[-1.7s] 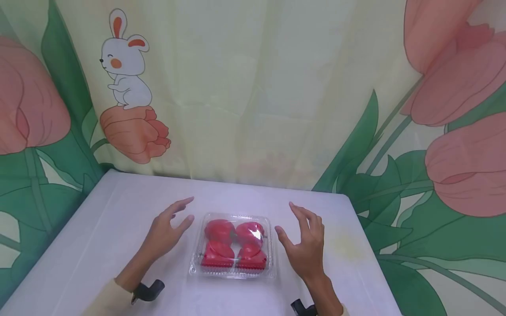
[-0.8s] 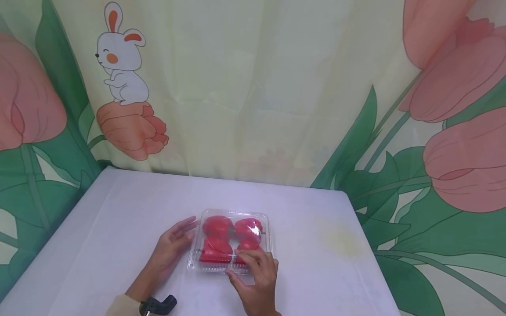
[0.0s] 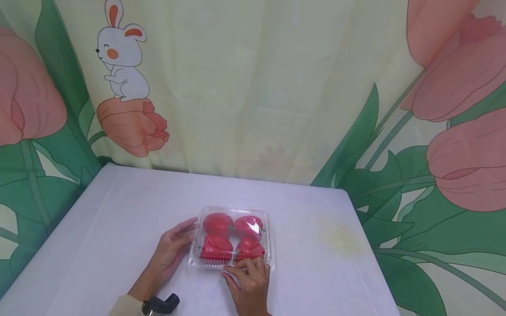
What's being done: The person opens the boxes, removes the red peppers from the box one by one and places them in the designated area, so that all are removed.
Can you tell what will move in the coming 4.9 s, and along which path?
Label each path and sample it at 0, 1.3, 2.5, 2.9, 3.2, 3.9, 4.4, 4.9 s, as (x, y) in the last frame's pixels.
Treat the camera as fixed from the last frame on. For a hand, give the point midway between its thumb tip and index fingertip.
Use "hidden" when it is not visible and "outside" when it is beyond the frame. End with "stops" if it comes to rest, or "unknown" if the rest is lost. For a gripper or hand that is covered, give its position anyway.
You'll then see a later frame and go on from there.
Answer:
clear plastic clamshell box: (232, 238) (233, 238) (235, 235) (236, 235) (235, 232) (235, 228) (236, 225) (235, 223)
right hand: (224, 272) (231, 262) (236, 231) (242, 218) (247, 204) (273, 185) (282, 176) (280, 175)

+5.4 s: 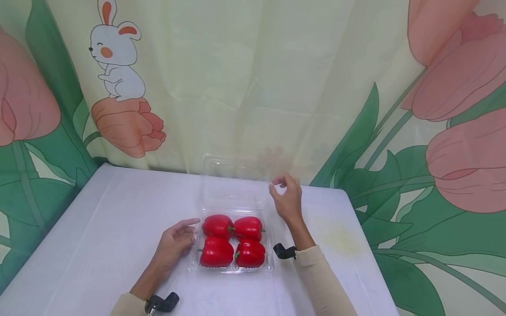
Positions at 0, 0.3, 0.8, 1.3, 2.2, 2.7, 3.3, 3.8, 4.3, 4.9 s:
right hand: (274, 184) (272, 191) (269, 199) (268, 202) (263, 215) (250, 241) (247, 251) (244, 253) (246, 253) (250, 248)

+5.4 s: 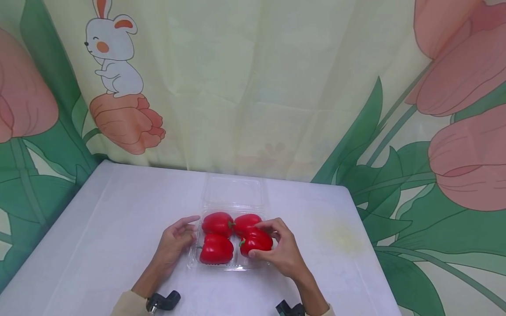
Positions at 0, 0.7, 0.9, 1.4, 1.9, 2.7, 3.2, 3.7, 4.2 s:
red bell pepper: (257, 243) (275, 223) (279, 219) (289, 215) (291, 219) (288, 222) stops
right hand: (255, 239) (277, 219) (282, 215) (292, 210) (293, 213) (288, 217) (289, 218) (291, 212) (276, 213)

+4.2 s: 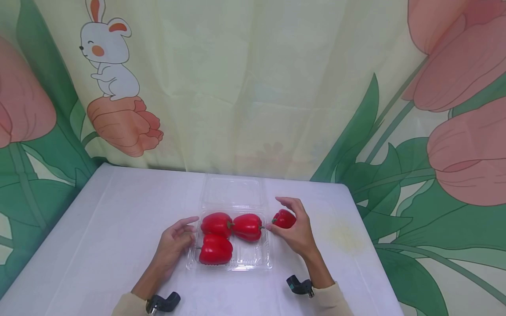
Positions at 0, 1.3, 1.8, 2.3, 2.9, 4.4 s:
red bell pepper: (247, 226) (247, 225) (246, 227) (250, 225) (259, 219) (290, 234)
right hand: (274, 213) (246, 226) (246, 229) (249, 227) (260, 220) (291, 234)

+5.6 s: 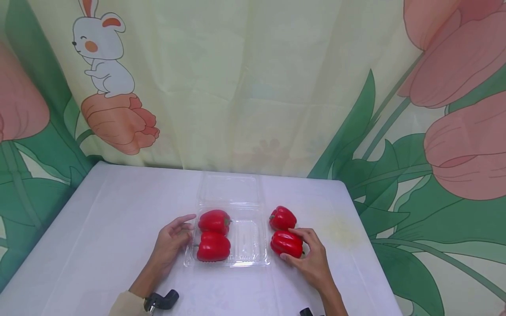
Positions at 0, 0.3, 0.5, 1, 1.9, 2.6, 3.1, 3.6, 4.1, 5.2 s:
red bell pepper: (213, 247) (213, 247) (213, 247) (213, 247) (213, 247) (213, 247) (213, 245) (213, 244) (217, 243) (281, 214)
right hand: (287, 242) (287, 243) (287, 244) (284, 245) (253, 234) (218, 242) (207, 244) (208, 244) (212, 241) (280, 212)

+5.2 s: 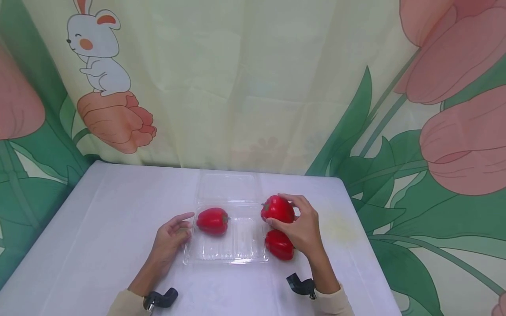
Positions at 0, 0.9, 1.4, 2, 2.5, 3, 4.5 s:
red bell pepper: (278, 211) (310, 209) (312, 215) stops
right hand: (277, 209) (310, 207) (311, 212) (311, 212) (305, 201) (274, 203) (214, 222)

